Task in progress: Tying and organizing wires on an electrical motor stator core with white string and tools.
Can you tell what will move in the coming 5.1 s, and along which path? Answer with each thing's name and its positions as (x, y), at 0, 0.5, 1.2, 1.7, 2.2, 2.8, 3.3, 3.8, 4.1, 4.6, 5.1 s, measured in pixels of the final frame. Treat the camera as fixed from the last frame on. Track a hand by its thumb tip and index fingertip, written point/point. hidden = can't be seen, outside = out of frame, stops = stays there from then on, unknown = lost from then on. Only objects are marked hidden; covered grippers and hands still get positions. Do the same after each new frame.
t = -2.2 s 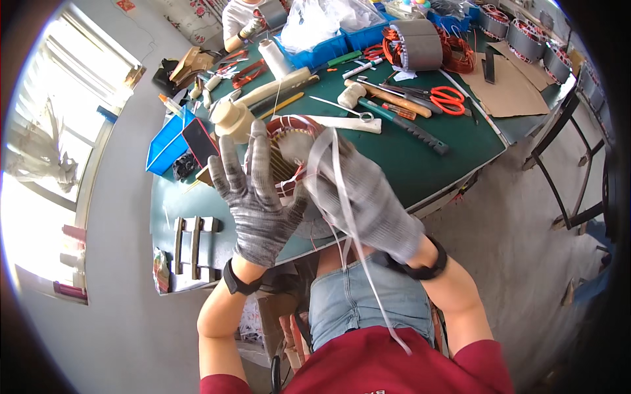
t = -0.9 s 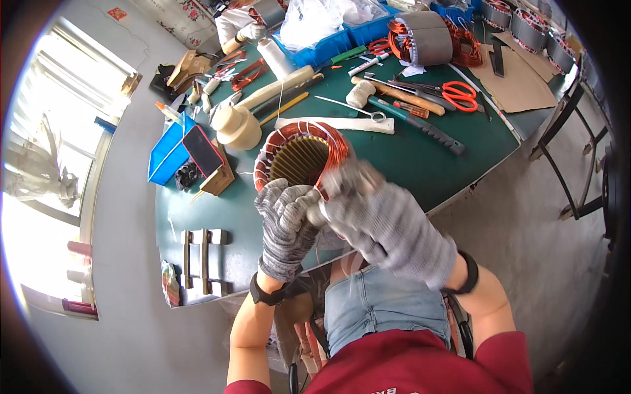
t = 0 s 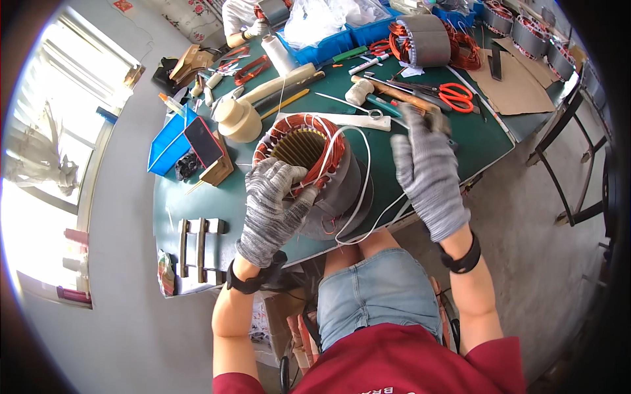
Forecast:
length of white lacing string: (367, 177) (398, 208) (374, 210) (332, 180) (343, 184) (358, 190) (334, 150) (349, 232) (341, 198) (441, 206) (355, 216)
thin metal lacing needle: hidden hidden hidden (355, 198) hidden hidden (332, 180) hidden hidden hidden hidden
left hand: (312, 191)/(306, 174) (312, 197)/(310, 167) (312, 195)/(283, 162) (315, 197)/(316, 187) (322, 201)/(316, 188) (312, 193)/(304, 179) (313, 191)/(313, 161) (313, 183)/(268, 127) (314, 186)/(290, 143) (312, 197)/(316, 166) (324, 192)/(325, 171)
right hand: (392, 147)/(387, 115) (332, 195)/(324, 162) (440, 238)/(435, 227) (359, 198)/(362, 185) (336, 208)/(323, 190) (363, 156)/(346, 145) (358, 196)/(344, 171) (356, 242)/(335, 236) (366, 180)/(351, 155) (517, 201)/(514, 194) (371, 238)/(352, 224)

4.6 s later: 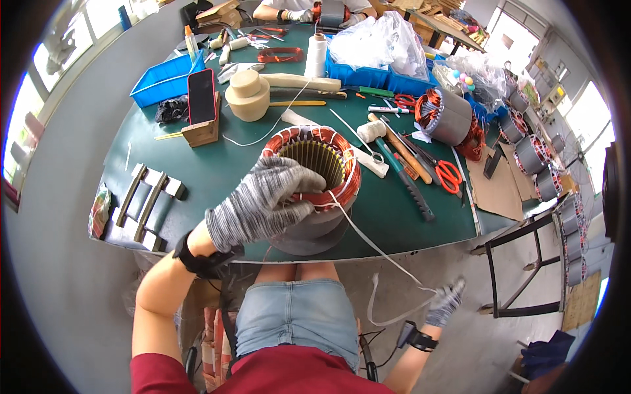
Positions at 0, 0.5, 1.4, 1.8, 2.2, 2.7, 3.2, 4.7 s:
length of white lacing string: (389, 259) (342, 246) (365, 218) (359, 193) (320, 247) (339, 237) (365, 249) (332, 254)
left hand: (304, 209)/(323, 182) (316, 209)/(329, 190) (315, 200)/(314, 186) (312, 199)/(313, 180) (308, 200)/(312, 130) (302, 204)/(307, 162) (305, 207)/(315, 185) (304, 208)/(320, 172)
right hand: (460, 279)/(459, 273) (350, 271)/(334, 251) (386, 180)/(393, 152) (340, 227)/(346, 205) (332, 249)/(329, 229) (356, 265)/(352, 250) (438, 285)/(436, 281) (339, 236)/(332, 206)

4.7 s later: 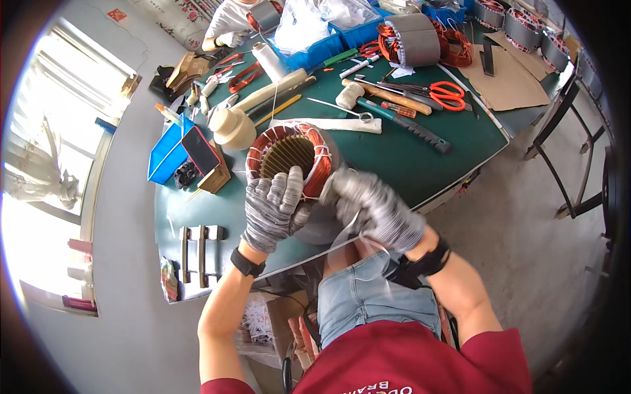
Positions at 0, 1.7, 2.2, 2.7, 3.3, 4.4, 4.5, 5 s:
length of white lacing string: (345, 231) (405, 215) (318, 248) (304, 255) (356, 179) (274, 162) (333, 195) (400, 214)
left hand: (307, 202)/(298, 166) (299, 196)/(294, 179) (296, 200)/(299, 169) (306, 198)/(296, 179) (299, 193)/(297, 179) (299, 183)/(249, 155) (297, 191)/(281, 169) (304, 193)/(300, 164)
right hand: (342, 214)/(327, 188) (507, 229)/(504, 218) (324, 209)/(322, 192) (310, 209)/(302, 183) (345, 148)/(335, 122) (296, 193)/(282, 160) (373, 221)/(365, 205) (319, 202)/(328, 185)

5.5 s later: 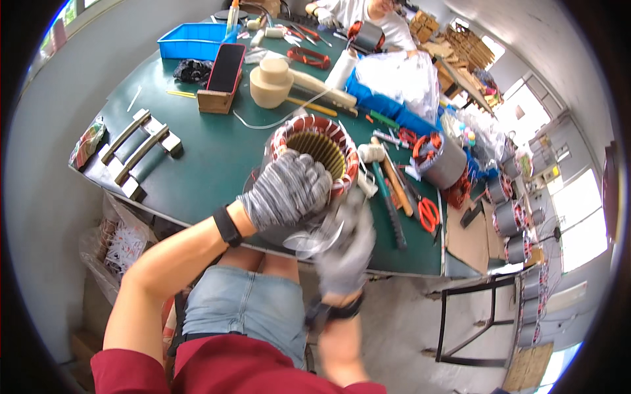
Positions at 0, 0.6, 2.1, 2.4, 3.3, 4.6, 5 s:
length of white lacing string: (317, 241) (339, 230) (320, 211) (326, 203) (323, 244) (350, 220) (346, 202)
left hand: (314, 199)/(322, 180) (315, 206)/(336, 184) (303, 211)/(315, 187) (306, 203)/(318, 182) (301, 201)/(312, 181) (307, 197)/(311, 180) (308, 195)/(312, 180)
right hand: (352, 222)/(348, 208) (369, 191)/(354, 192) (328, 229)/(327, 227) (332, 226)/(329, 218) (367, 203)/(371, 192) (357, 189)/(359, 173) (330, 228)/(326, 212)

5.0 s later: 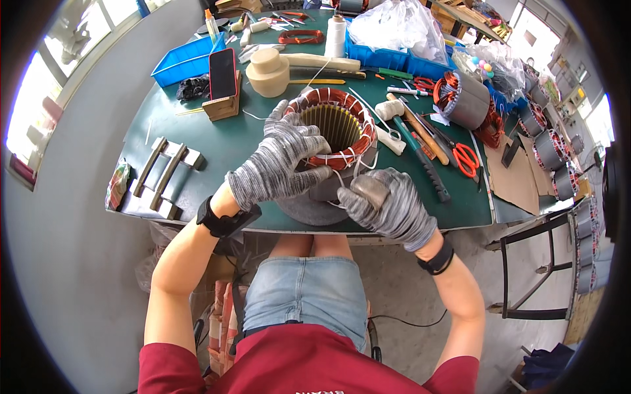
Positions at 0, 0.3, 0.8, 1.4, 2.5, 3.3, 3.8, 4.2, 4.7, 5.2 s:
length of white lacing string: (363, 167) (363, 167) (367, 181) (368, 186) (371, 237) (344, 183) (343, 199) stops
thin metal lacing needle: (340, 180) (362, 178) (402, 175) (456, 171) hidden hidden hidden (455, 240) hidden hidden
left hand: (323, 170)/(322, 154) (326, 173)/(324, 156) (326, 177)/(327, 156) (324, 171)/(322, 155) (327, 173)/(326, 156) (319, 178)/(323, 160) (306, 176)/(314, 158) (290, 168)/(306, 153) (303, 172)/(313, 158) (299, 171)/(309, 158)
right hand: (353, 198)/(343, 183) (396, 188)/(394, 177) (370, 188)/(381, 178) (435, 198)/(420, 181) (386, 324)/(385, 320) (340, 209)/(338, 192) (451, 202)/(451, 189) (454, 248)/(463, 241) (461, 229)/(476, 224) (434, 171)/(433, 162)

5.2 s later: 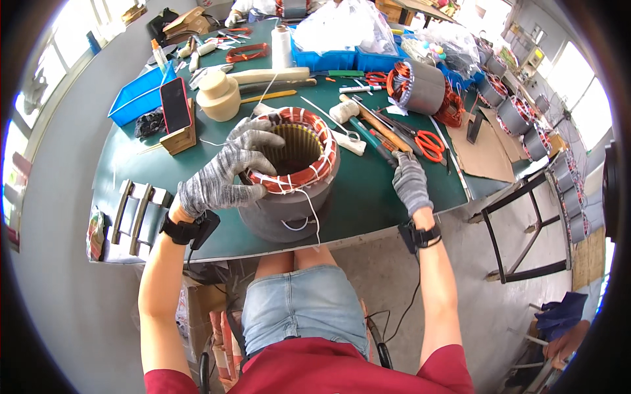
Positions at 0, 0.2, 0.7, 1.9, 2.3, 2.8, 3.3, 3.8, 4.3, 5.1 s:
length of white lacing string: (314, 212) (314, 212) (314, 212) (338, 206) (336, 204) (327, 206) stops
orange lighter: (384, 141) (385, 138) (389, 130) (307, 207) (307, 205) (303, 207) (304, 205) (289, 206) (290, 207) (295, 210)
left hand: (262, 193)/(269, 178) (254, 189)/(265, 174) (308, 225)/(284, 216) (357, 244)/(354, 227) (356, 245)/(356, 224) (354, 240)/(350, 234) (352, 244)/(350, 235) (347, 250)/(346, 233) (349, 249)/(347, 234) (350, 244)/(347, 231)
right hand: (399, 163)/(397, 155) (388, 143)/(385, 136) (404, 143)/(405, 135) (320, 208)/(341, 188) (325, 207)/(340, 190) (315, 209)/(333, 192) (318, 210)/(333, 192) (310, 208)/(325, 166) stops

